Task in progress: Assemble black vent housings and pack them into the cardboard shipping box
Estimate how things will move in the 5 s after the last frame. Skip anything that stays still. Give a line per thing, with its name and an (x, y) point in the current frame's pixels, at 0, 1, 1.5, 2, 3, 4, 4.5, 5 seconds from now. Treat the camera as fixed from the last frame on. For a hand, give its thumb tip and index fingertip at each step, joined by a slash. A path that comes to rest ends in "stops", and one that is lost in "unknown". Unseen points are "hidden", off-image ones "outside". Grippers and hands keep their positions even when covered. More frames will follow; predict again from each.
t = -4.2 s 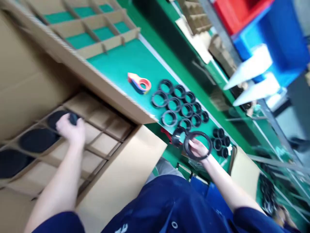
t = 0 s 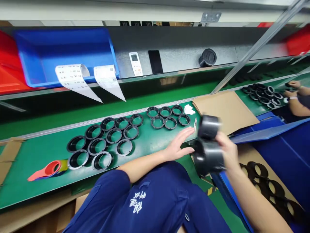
pair of black plastic rings: (208, 146) (142, 135) (147, 132) (146, 131) stops
pair of black plastic rings: hidden hidden hidden hidden hidden (165, 140) (164, 133) (167, 132)
left hand: (192, 152)/(192, 133) (143, 135)/(145, 134) (152, 136)/(160, 126) (159, 143)/(158, 143) (198, 140)/(201, 134) (167, 139)/(165, 142) (162, 131)/(167, 133) unknown
right hand: (203, 142)/(202, 137) (211, 148)/(208, 147) unknown

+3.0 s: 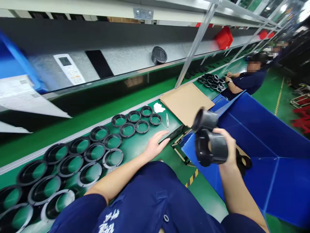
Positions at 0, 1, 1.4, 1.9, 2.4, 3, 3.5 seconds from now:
pair of black plastic rings: hidden (140, 148) (139, 141) (142, 139) stops
left hand: (165, 141)/(167, 134) (142, 146)/(140, 151) (135, 139)/(142, 139) unknown

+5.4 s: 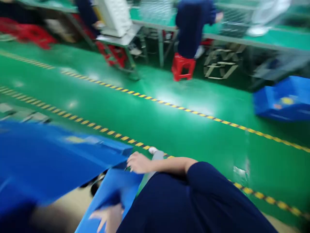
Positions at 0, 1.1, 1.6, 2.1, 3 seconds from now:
small paper slip: (75, 139) (75, 139) (63, 143) (119, 144) outside
right hand: (130, 169)/(128, 170) (70, 141)/(70, 143) (64, 141)/(62, 144) (112, 141)/(118, 141) outside

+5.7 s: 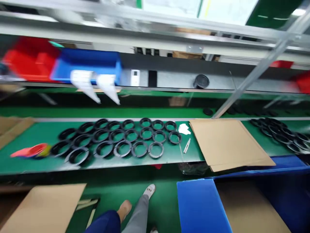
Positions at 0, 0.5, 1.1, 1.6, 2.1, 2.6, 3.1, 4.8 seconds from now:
white weight label: hidden hidden hidden (43, 74) (43, 74) (47, 72) outside hidden
white QR code label: hidden hidden hidden (95, 81) (95, 81) (95, 81) (95, 81) (106, 89)
strip of weight labels: (84, 84) (84, 84) (84, 84) (88, 89) (80, 88) (81, 81) (76, 77) (86, 88)

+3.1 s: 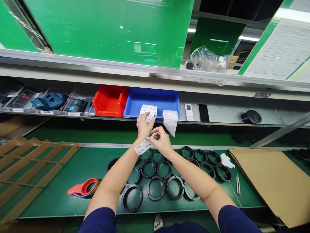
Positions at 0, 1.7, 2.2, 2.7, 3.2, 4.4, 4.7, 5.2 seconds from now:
white weight label: (142, 148) hidden outside hidden hidden hidden hidden hidden
white QR code label: (170, 120) (173, 124) (172, 219) outside hidden hidden hidden hidden
strip of weight labels: (149, 113) (151, 121) (151, 121) hidden hidden hidden hidden hidden
left hand: (154, 119)/(151, 113) (167, 125)/(171, 123) (166, 175)/(166, 164) unknown
right hand: (148, 137)/(152, 134) (176, 130)/(175, 132) (182, 217)/(179, 209) outside unknown

